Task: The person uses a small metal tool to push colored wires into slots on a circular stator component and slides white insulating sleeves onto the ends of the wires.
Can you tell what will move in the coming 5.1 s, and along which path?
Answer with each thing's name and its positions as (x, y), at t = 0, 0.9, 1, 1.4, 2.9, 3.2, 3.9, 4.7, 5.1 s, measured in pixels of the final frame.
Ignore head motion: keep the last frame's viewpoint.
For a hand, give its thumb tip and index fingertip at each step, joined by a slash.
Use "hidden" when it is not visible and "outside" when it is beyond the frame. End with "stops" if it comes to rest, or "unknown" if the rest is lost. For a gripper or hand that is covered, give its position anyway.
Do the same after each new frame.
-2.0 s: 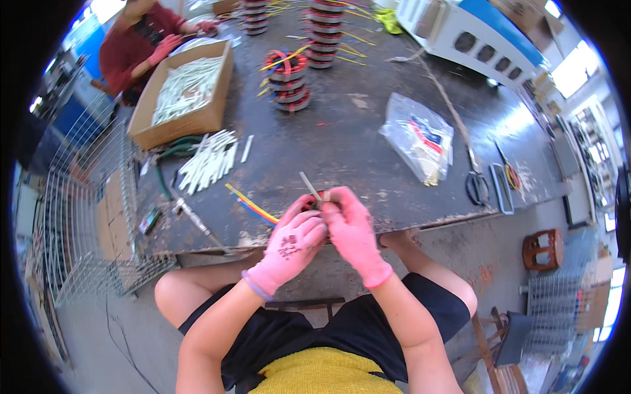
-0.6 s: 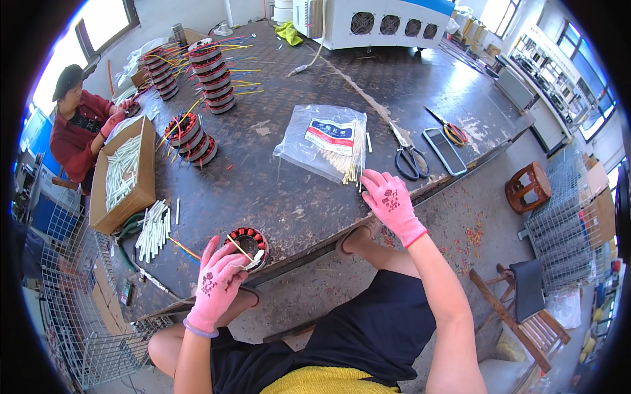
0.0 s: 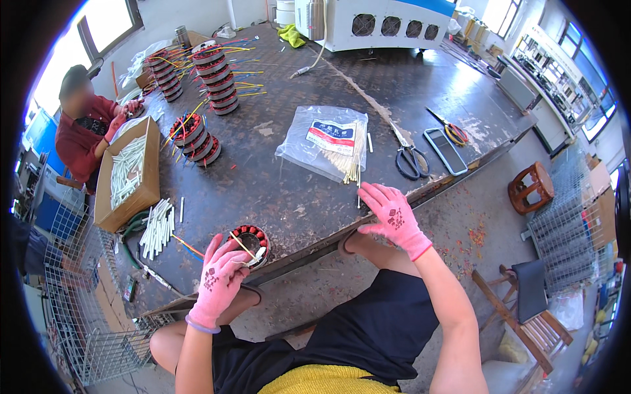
white cable tie: (359, 197) (294, 281) (293, 319) (313, 357) (270, 267) (271, 267) (266, 261) (252, 283) (253, 286)
left hand: (245, 269)/(247, 259) (238, 280)/(230, 257) (255, 306)/(235, 280) (291, 333)/(286, 318) (261, 273)/(250, 255) (260, 272)/(252, 257) (262, 271)/(255, 247) (265, 271)/(262, 248) (264, 272)/(263, 248)
right hand: (361, 228)/(361, 194) (325, 284)/(313, 282) (308, 302)/(298, 303) (293, 333)/(284, 341) (293, 286)/(290, 284) (292, 287)/(286, 279) (275, 262)/(266, 258) (274, 264)/(276, 274) (268, 259)/(275, 275)

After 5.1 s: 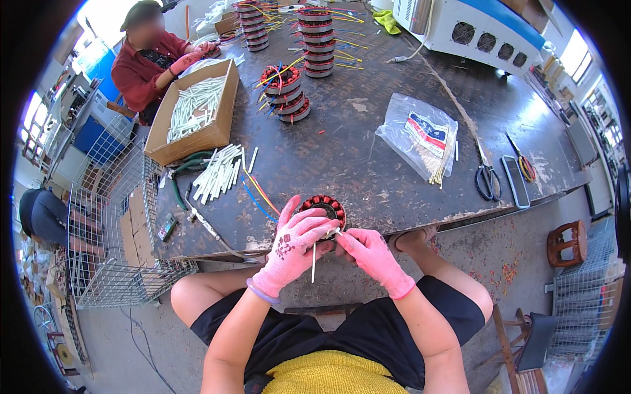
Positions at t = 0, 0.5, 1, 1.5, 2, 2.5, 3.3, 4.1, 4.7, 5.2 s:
red-wound stator with white-sleeved wires: (321, 216) (322, 215) (325, 216) (327, 217) (325, 214) (250, 214) (332, 211) stops
white cable tie: (314, 259) (330, 230) (348, 231) (334, 257) (343, 195) (226, 244) (294, 218) (278, 225) (276, 223) (275, 221)
white cable tie: (326, 215) (325, 206) (335, 220) (341, 222) (343, 217) (234, 229) (278, 204) stops
large black-handled scissors: (486, 176) (486, 176) (486, 176) (486, 176) (486, 176) (486, 176) (482, 171) (354, 277) (349, 273) (348, 272)
left hand: (329, 247)/(338, 223) (334, 233)/(333, 224) (339, 241)/(338, 216) (337, 246)/(336, 225) (336, 245)/(335, 225) (277, 249)/(271, 222) (290, 219)/(292, 189) (290, 233)/(297, 233) stops
right hand: (339, 235)/(340, 253) (342, 233)/(342, 223) (357, 231)/(354, 211) (347, 244)/(346, 237) (350, 199)/(346, 195) (329, 276)/(326, 243) (487, 179)/(493, 183) (367, 291)/(351, 308) (352, 280)/(346, 304) (352, 278)/(344, 300)

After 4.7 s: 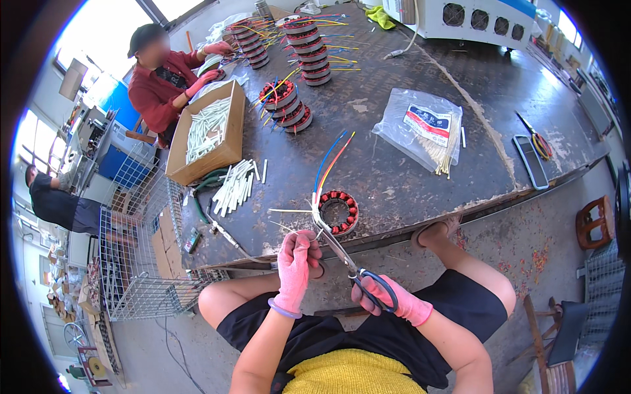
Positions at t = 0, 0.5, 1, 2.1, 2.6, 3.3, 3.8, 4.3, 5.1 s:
red-wound stator with white-sleeved wires: (336, 212) (336, 212) (336, 212) (336, 212) (336, 212) (336, 212) (335, 215) (196, 265) (183, 255)
white cable tie: (288, 229) (287, 227) (290, 219) (283, 216) (274, 223) (170, 240) hidden hidden hidden
white cable tie: (290, 210) (290, 210) (289, 210) (285, 211) (277, 216) (176, 227) hidden hidden hidden
large black-handled scissors: (355, 271) (353, 270) (354, 278) (341, 273) (327, 259) (509, 158) (493, 156) stops
left hand: (303, 237)/(310, 234) (302, 237)/(309, 234) (317, 223)/(319, 212) (300, 209)/(305, 202) (296, 215)/(304, 218) (179, 229)/(195, 232) (186, 191)/(169, 186) (269, 266)/(262, 258) (183, 252)/(179, 254)
right hand: (361, 278)/(359, 302) (361, 276)/(358, 299) (365, 285)/(353, 305) (349, 281)/(336, 297) (336, 263)/(324, 280) (510, 162)/(520, 157) (379, 197)/(387, 190) (274, 227)/(269, 207) (301, 246)/(291, 226)

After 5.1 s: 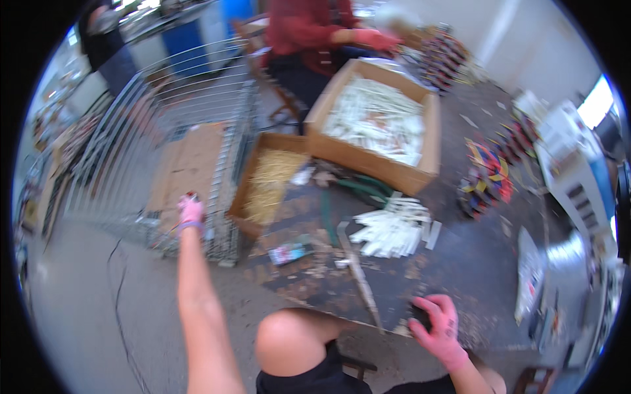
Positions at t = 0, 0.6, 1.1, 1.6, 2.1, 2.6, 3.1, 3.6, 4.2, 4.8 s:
red-wound stator with loose colored wires: (492, 177) (473, 165) (460, 293) (454, 302) (456, 305) (463, 311) stops
left hand: (194, 196)/(186, 194) (414, 326)/(433, 298) (409, 274)/(413, 262) (415, 270)/(417, 255) (416, 274)/(420, 258) (448, 333)/(453, 323) (451, 320)/(454, 314) (459, 335)/(461, 319) (464, 341)/(462, 320) (461, 321)/(461, 313)
right hand: (411, 324)/(416, 303) (484, 167)/(484, 174) (476, 289)/(472, 280) (457, 300)/(464, 296) (458, 308)/(453, 304) (470, 315)/(466, 313) (481, 316)/(477, 314) (469, 326)/(470, 317) (483, 323)/(481, 310) (487, 320)/(484, 311)

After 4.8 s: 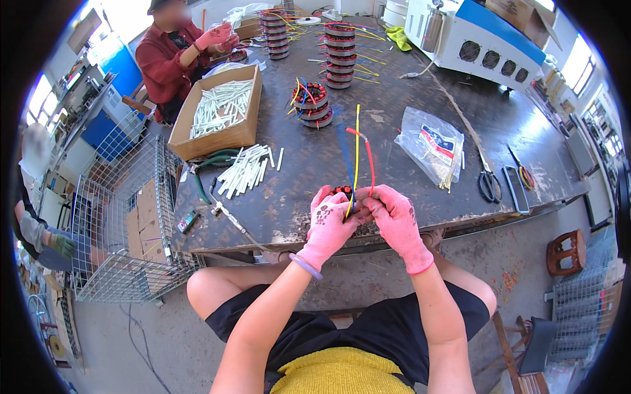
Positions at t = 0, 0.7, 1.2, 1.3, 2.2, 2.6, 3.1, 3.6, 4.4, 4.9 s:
red-wound stator with loose colored wires: (344, 204) (346, 203) (345, 206) (344, 208) (352, 223) (363, 229) (368, 231) (329, 199) (337, 192) (337, 192)
slim metal gas torch: (231, 218) (231, 218) (231, 218) (231, 218) (231, 218) (231, 218) (231, 218) (231, 218) (232, 210) (293, 284)
left hand: (362, 217)/(360, 210) (365, 215)/(360, 207) (313, 222)/(334, 202) (318, 220)/(338, 206) (347, 255)/(346, 226) (353, 260)/(351, 233) (356, 263)/(356, 234) (331, 222)/(327, 209) (226, 247)/(214, 240) (286, 266)/(293, 259)
right hand: (368, 200)/(359, 193) (373, 194)/(364, 184) (394, 232)/(387, 225) (385, 240)/(378, 234) (397, 251)/(361, 256) (404, 253)/(369, 263) (388, 259)/(371, 264) (447, 228)/(439, 227) (237, 225)/(246, 212) (298, 296)/(303, 302)

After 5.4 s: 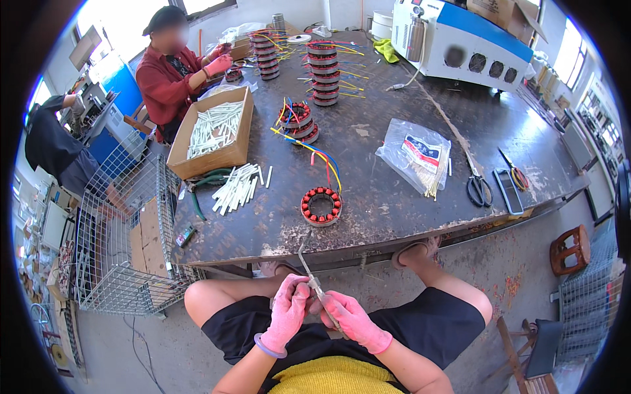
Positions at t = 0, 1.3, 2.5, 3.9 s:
slim metal gas torch: (317, 288) (287, 288) (314, 276) (300, 293)
green lighter: (185, 235) (185, 235) (247, 252) (256, 253)
left hand: (304, 285)/(309, 282) (288, 285)/(294, 289) (248, 251)/(254, 238) (279, 260)/(258, 248)
right hand: (329, 298)/(312, 309) (311, 297)/(300, 311) (329, 280)/(319, 279) (318, 303)/(306, 304)

